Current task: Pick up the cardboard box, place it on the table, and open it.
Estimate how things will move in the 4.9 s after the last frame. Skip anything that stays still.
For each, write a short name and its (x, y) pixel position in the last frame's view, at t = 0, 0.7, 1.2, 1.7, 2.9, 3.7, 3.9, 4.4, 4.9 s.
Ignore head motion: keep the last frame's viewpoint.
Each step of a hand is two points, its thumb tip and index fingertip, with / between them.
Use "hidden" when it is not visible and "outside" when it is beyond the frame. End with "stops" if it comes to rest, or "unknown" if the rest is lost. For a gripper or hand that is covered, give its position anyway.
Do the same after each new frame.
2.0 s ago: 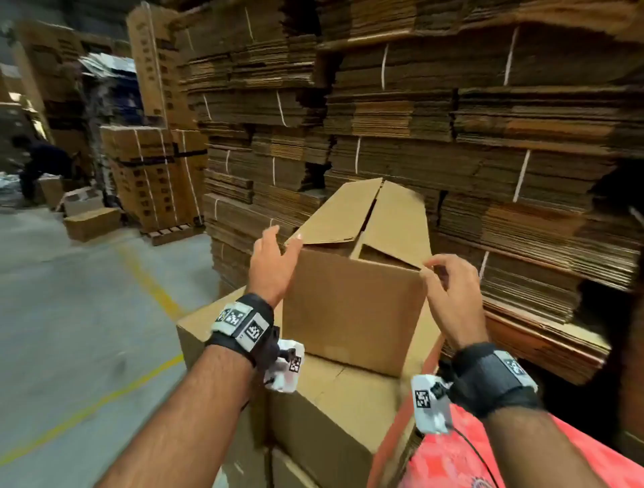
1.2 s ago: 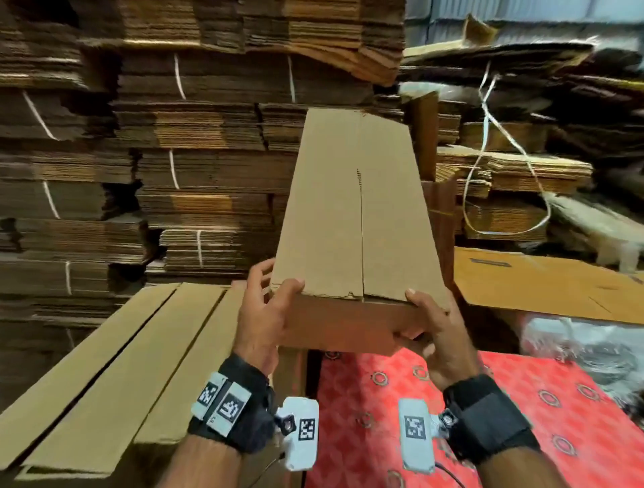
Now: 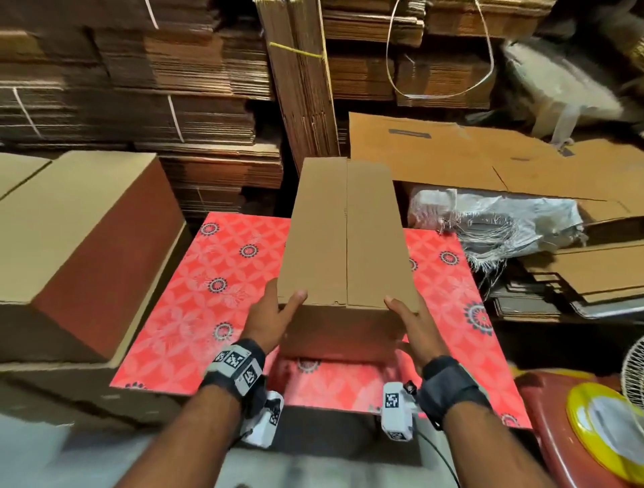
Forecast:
brown cardboard box: (347, 257) (355, 250) (326, 250) (333, 254) (356, 253) (346, 247) (336, 246) stops
strip of clear packing tape: hidden hidden hidden hidden (361, 228) (349, 225) (341, 219) (336, 213) (336, 221)
left hand: (305, 289)/(290, 277) (299, 284)/(297, 286) (270, 330)/(277, 312) (287, 337)/(269, 298) (299, 322)/(276, 283) (319, 312)/(314, 276) (307, 309)/(296, 266) (304, 309)/(294, 262) (304, 306)/(296, 270)
right hand: (386, 297)/(396, 281) (378, 296)/(417, 259) (283, 336)/(283, 282) (362, 327)/(410, 290) (343, 347)/(322, 293) (340, 316)/(354, 282) (322, 307)/(322, 275) (314, 294)/(312, 291) (323, 299)/(314, 297)

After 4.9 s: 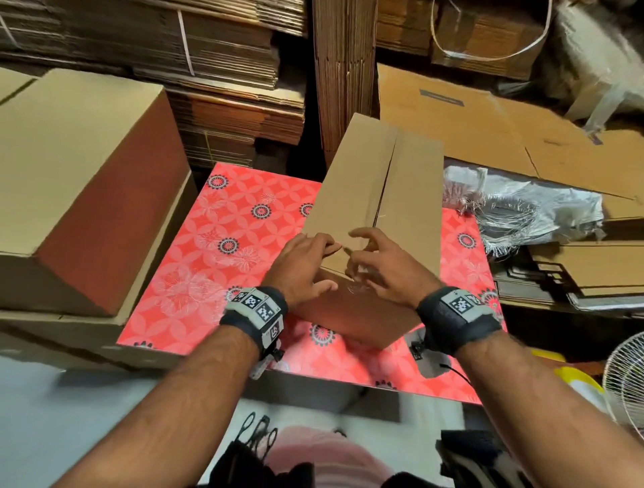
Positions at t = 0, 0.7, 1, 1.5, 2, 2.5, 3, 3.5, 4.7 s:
brown cardboard box: (374, 223) (385, 226) (385, 227) (389, 228) (392, 223) (382, 217) (386, 235) (385, 244) (337, 244)
strip of clear packing tape: (383, 196) (393, 201) (395, 199) (400, 209) (403, 202) (392, 211) (388, 199) (378, 213) (411, 224)
left hand: (336, 284)/(330, 245) (337, 284)/(329, 248) (336, 286)/(328, 248) (336, 285)/(329, 250) (414, 306)/(376, 258) (439, 304)/(390, 272) (353, 334)/(332, 283) (330, 287)/(296, 263) (267, 253)/(260, 213)
right hand: (361, 281)/(352, 278) (367, 280)/(359, 279) (362, 289)/(359, 279) (388, 265)/(391, 271) (396, 262)/(389, 243) (395, 245)/(389, 232) (369, 249)/(367, 242) (340, 246)/(330, 234) (377, 236)/(369, 226)

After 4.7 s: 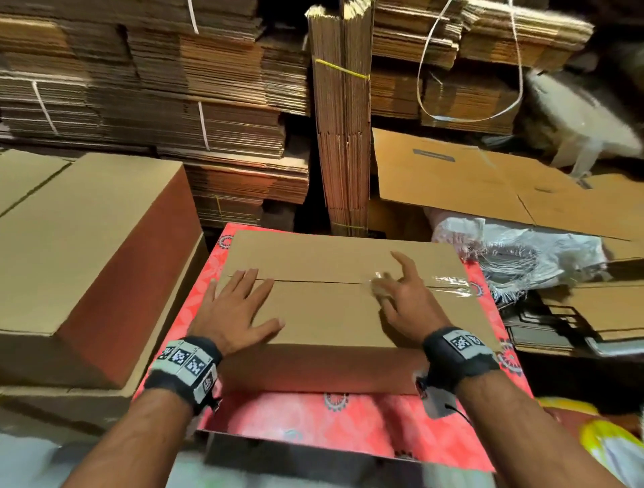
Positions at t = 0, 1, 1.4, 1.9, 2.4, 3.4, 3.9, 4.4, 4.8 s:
brown cardboard box: (347, 307) (341, 302) (347, 301) (340, 296) (342, 297) (350, 281) (401, 282) (389, 270) (393, 267)
strip of clear packing tape: (418, 284) (433, 279) (438, 277) (503, 248) (453, 281) (449, 307) (472, 371) (479, 376) hidden
left hand: (280, 320)/(272, 279) (332, 308)/(314, 274) (387, 310)/(363, 272) (398, 316)/(370, 273) (447, 318)/(409, 281) (427, 352)/(411, 302) (398, 361)/(409, 310) (357, 348)/(386, 303) (370, 348)/(386, 307)
right hand: (385, 297)/(377, 286) (440, 276)/(436, 262) (394, 277)/(392, 267) (516, 245)/(532, 223) (441, 291)/(444, 273) (432, 310)/(437, 301) (484, 370)/(485, 356) (487, 378)/(478, 367) (492, 428)/(488, 415)

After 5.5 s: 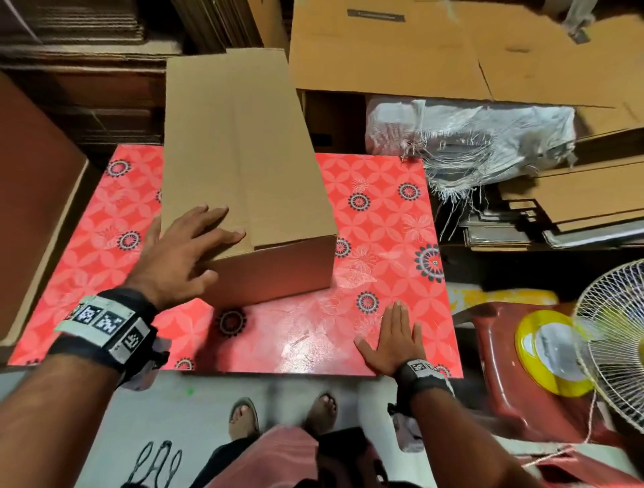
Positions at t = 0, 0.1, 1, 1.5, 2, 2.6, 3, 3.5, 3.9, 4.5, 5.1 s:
brown cardboard box: (247, 176) (243, 179) (219, 204) (243, 228) (232, 215) (198, 198) (210, 198) (192, 208) (216, 202) (199, 172) (181, 193)
left hand: (208, 280)/(238, 235) (202, 280)/(235, 237) (169, 274)/(197, 228) (191, 263)/(214, 241) (235, 253)/(243, 234) (66, 208)/(53, 196) (85, 190)/(94, 153) (125, 213)/(118, 164) (122, 213)/(108, 168) (234, 258)/(203, 217) (148, 194)/(128, 178)
right hand: (358, 338)/(392, 306) (364, 337)/(395, 298) (191, 266)/(223, 245) (389, 262)/(381, 229) (313, 217)/(326, 177) (353, 188)/(361, 145) (204, 210)/(224, 195) (195, 264)/(195, 233) (205, 223)/(237, 202) (314, 272)/(307, 248) (285, 253)/(318, 192)

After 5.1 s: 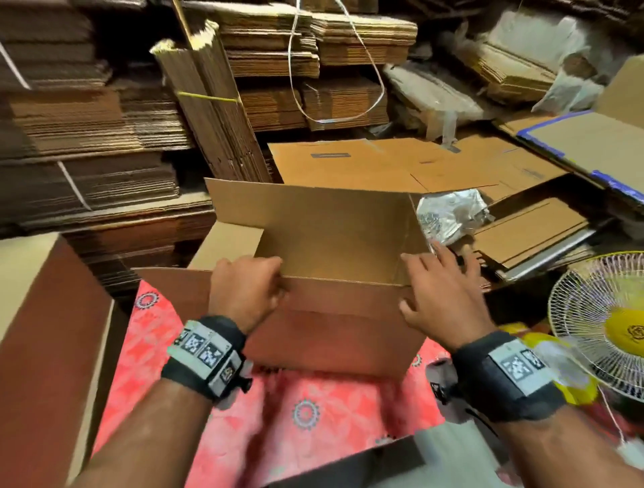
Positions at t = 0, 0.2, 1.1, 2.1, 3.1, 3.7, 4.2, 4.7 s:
brown cardboard box: (312, 282) (314, 284) (331, 276) (290, 260) (286, 275) (283, 307) (281, 295) (282, 300)
left hand: (285, 289)/(271, 280) (312, 304)/(298, 294) (228, 292)/(262, 300) (265, 274)/(260, 265) (194, 305)/(175, 303) (200, 361)/(160, 323) (195, 332)/(160, 314) (175, 325)/(153, 312)
right hand: (397, 302)/(403, 259) (329, 306)/(331, 274) (326, 309)/(329, 306) (303, 279)/(303, 270) (375, 264)/(395, 248) (371, 306)/(377, 268) (360, 292)/(382, 265) (302, 387)/(297, 315)

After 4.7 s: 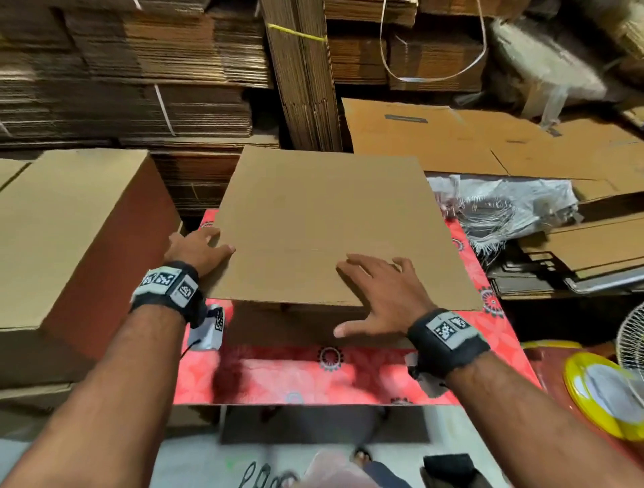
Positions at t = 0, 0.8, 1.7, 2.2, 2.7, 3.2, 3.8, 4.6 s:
brown cardboard box: (332, 247) (341, 238) (333, 220) (320, 221) (345, 223) (350, 229) (329, 266) (310, 263)
left hand: (234, 247)/(216, 233) (319, 242)/(325, 183) (310, 235)/(322, 190) (313, 239)/(320, 194) (305, 219)/(252, 176) (218, 253)/(216, 249) (181, 334)/(180, 331) (154, 324)/(176, 325)
right hand: (337, 326)/(344, 262) (350, 179)/(358, 186) (408, 269)/(409, 224) (407, 237)/(427, 212) (358, 207)/(365, 191) (363, 207)/(368, 191) (304, 290)/(308, 255) (299, 356)/(302, 331)

